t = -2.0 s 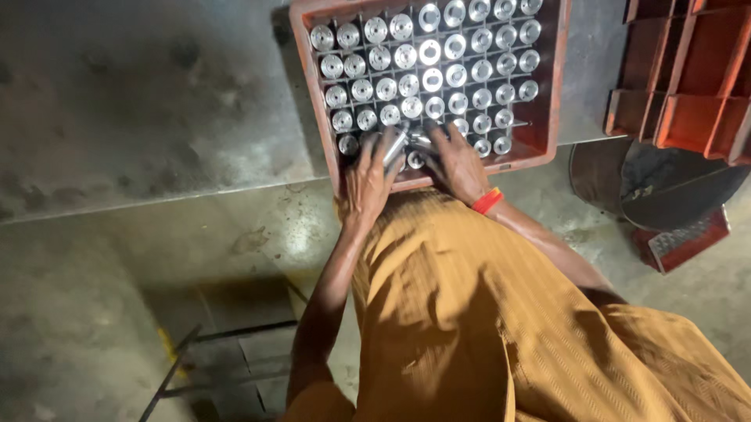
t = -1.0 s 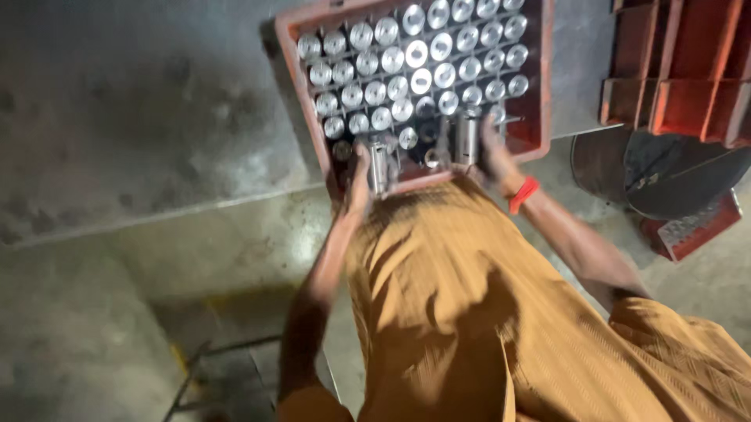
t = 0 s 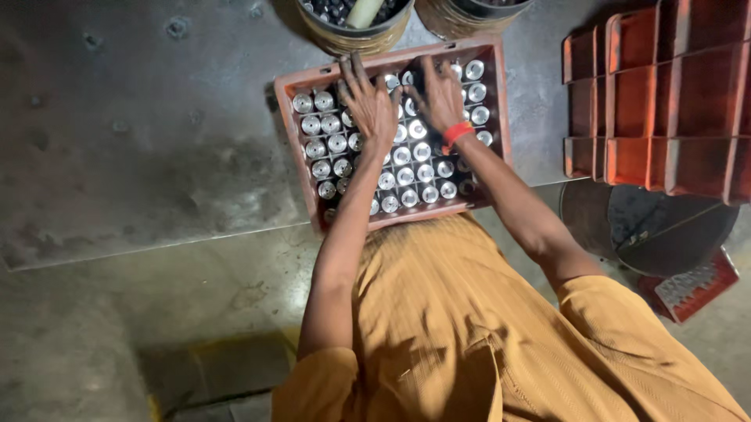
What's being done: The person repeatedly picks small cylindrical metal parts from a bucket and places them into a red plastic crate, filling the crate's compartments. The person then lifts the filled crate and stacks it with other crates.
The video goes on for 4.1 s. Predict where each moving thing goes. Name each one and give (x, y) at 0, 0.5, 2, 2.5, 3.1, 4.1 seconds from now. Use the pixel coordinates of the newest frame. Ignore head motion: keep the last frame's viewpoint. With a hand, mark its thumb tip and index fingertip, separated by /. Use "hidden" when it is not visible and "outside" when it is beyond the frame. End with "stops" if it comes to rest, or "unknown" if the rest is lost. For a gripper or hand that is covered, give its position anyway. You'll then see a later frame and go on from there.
steel cylinder: (388, 83) (385, 110) (390, 87) stops
steel cylinder: (411, 79) (446, 105) (411, 78) stops
steel cylinder: hidden hidden (418, 129) (469, 119) (418, 129) (418, 129)
left hand: (406, 77)/(382, 58) (392, 92)/(378, 87) (401, 141)/(389, 128) (399, 135)/(382, 125) (407, 159)/(395, 151) (410, 186)/(399, 175)
right hand: (396, 80)/(420, 36) (435, 91)/(442, 75) (422, 136)/(424, 122) (486, 105)/(473, 98) (417, 161)/(421, 148) (425, 180)/(428, 171)

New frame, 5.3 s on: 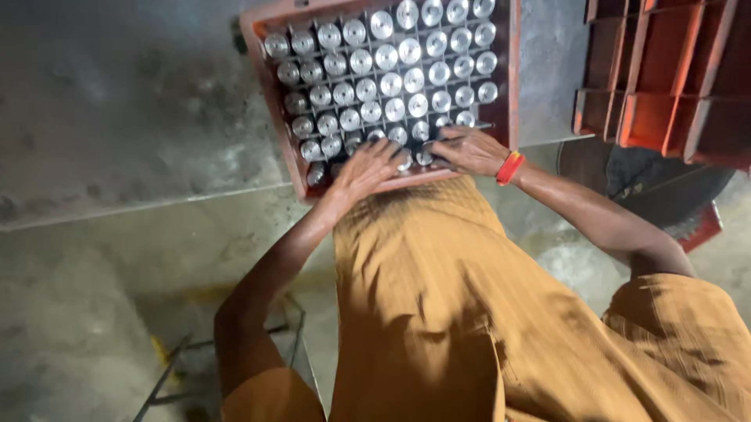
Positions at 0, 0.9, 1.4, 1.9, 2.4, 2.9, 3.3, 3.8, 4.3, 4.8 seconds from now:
steel cylinder: (432, 12) (432, 12) (431, 8) (422, 35) (435, 14) stops
steel cylinder: (456, 11) (456, 11) (460, 6) (510, 19) (460, 11) stops
steel cylinder: hidden hidden hidden hidden (461, 38) (511, 28) (462, 46) (462, 42) stops
steel cylinder: hidden hidden hidden hidden hidden hidden hidden hidden (440, 74) (425, 82)
steel cylinder: hidden hidden hidden hidden hidden hidden hidden hidden (461, 65) (511, 66)
left hand: (387, 165)/(399, 146) (400, 176)/(410, 160) (444, 10)/outside outside (437, 41)/(426, 20) (429, 37)/(417, 29) (433, 79)/(436, 51) (445, 72)/(427, 59) (444, 77)/(429, 60) (411, 60)/(419, 84)
right hand: (444, 167)/(430, 148) (442, 170)/(428, 156) (443, 12)/outside outside (466, 47)/(473, 28) (540, 6)/outside (475, 75)/(480, 50) (473, 49)/(487, 40) (454, 72)/(462, 55) (506, 65)/(508, 53)

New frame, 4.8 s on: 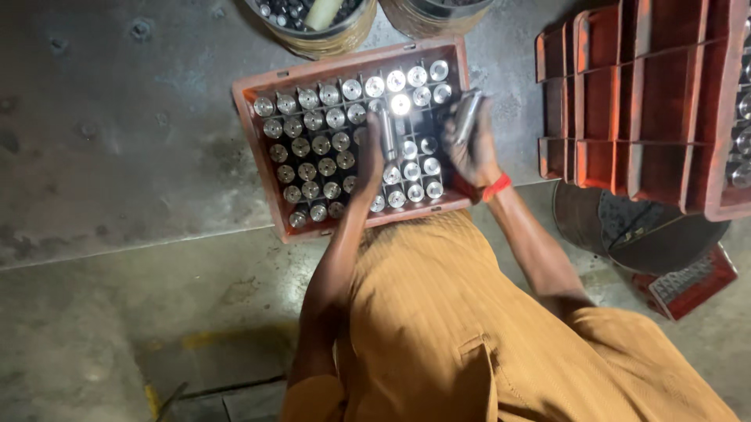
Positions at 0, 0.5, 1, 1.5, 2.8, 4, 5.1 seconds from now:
steel cylinder: (386, 132) (405, 128) (405, 128) (405, 128) (405, 128) (405, 128) hidden
steel cylinder: (465, 118) (426, 119) (426, 119) (426, 119) (426, 119) (426, 119) hidden
steel cylinder: hidden (408, 152) (397, 153) (390, 182) hidden hidden hidden
steel cylinder: hidden (431, 145) (450, 143) (445, 163) hidden hidden hidden
steel cylinder: hidden hidden hidden hidden (449, 169) (433, 166) hidden
steel cylinder: hidden hidden hidden hidden (434, 189) (472, 179) (433, 187)
left hand: (379, 115)/(389, 134) (406, 157)/(403, 145) (407, 153)/(396, 144) (405, 185)/(391, 169) (410, 177)/(398, 166) (421, 196)/(417, 189) (451, 119)/(436, 102)
right hand: (459, 117)/(462, 107) (436, 148)/(438, 131) (449, 140)/(465, 121) (453, 145)/(442, 145) (455, 175)/(459, 160) (469, 175)/(473, 153) (443, 150)/(450, 132)

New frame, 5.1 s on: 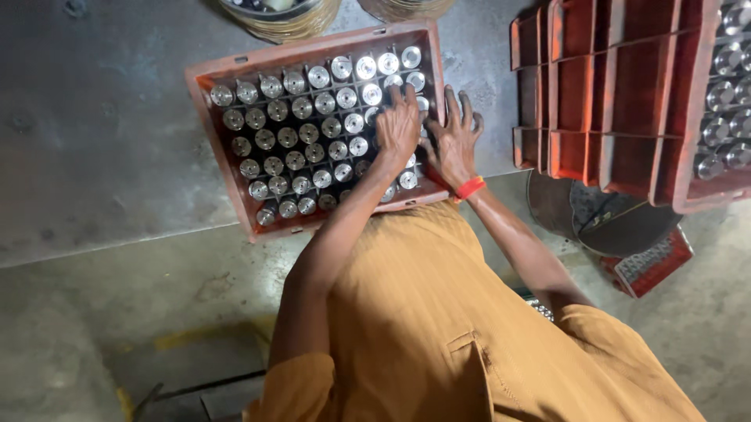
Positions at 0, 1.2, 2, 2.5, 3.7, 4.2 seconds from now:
steel cylinder: (411, 56) (411, 56) (412, 54) (402, 44) hidden hidden
steel cylinder: (415, 81) (415, 81) (443, 88) (461, 93) hidden hidden
left hand: (425, 108)/(410, 90) (421, 125)/(420, 103) (423, 52)/(403, 31) (382, 7)/(406, 7) (236, 143)/(201, 152) (228, 129)/(205, 131)
right hand: (417, 140)/(424, 122) (428, 159)/(431, 138) (411, 82)/(416, 55) (464, 79)/(462, 72) (384, 194)/(383, 174) (426, 93)/(423, 84)

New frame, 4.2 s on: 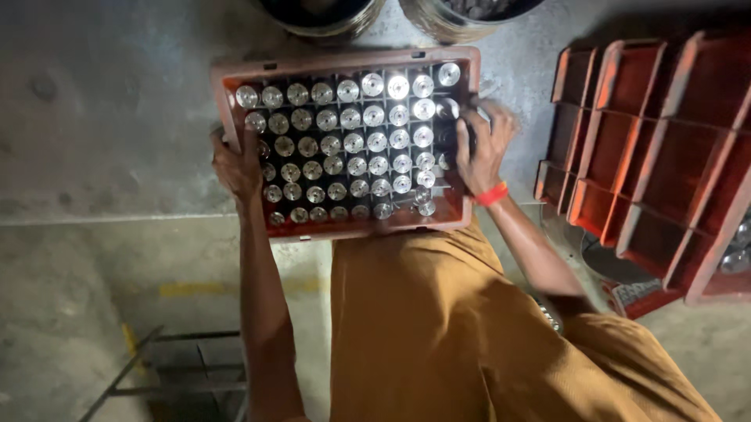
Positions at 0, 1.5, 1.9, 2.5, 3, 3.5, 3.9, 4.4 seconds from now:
handful of small dark metal parts: hidden hidden outside outside outside (473, 51) (354, 166) (274, 200)
left hand: (249, 126)/(225, 123) (265, 135)/(247, 134) (267, 141)/(237, 130) (260, 136)/(233, 128) (252, 128)/(220, 127) (244, 127)/(213, 123) (221, 160)/(219, 146) (277, 187)/(293, 173)
right hand: (456, 125)/(456, 115) outside outside outside outside outside/(472, 4) (354, 142)/(349, 146) (249, 226)/(245, 221)

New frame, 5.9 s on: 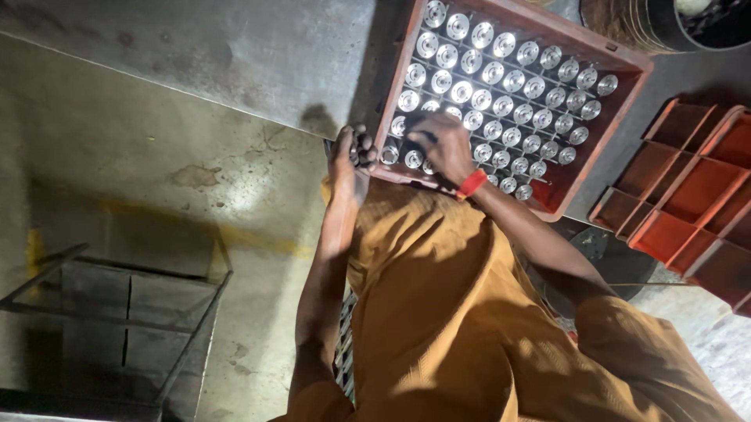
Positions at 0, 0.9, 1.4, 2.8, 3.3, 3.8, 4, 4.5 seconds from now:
handful of small dark metal parts: (360, 152) (370, 143) (396, 136) (379, 130) (382, 127) (388, 131) (390, 142) (366, 165)
left hand: (348, 129)/(361, 129) (359, 122)/(371, 121) (397, 120)/(404, 125) (369, 104)/(389, 101) (372, 106)/(385, 102) (390, 120)/(394, 100) (400, 137)/(400, 124) (359, 143)/(368, 141)
right hand: (404, 130)/(407, 129) (409, 95)/(414, 94) (408, 135)/(407, 116) (427, 40)/(433, 30) (437, 28)/(442, 21) (419, 87)/(410, 76) (414, 151)/(413, 141) (411, 162)/(415, 159)

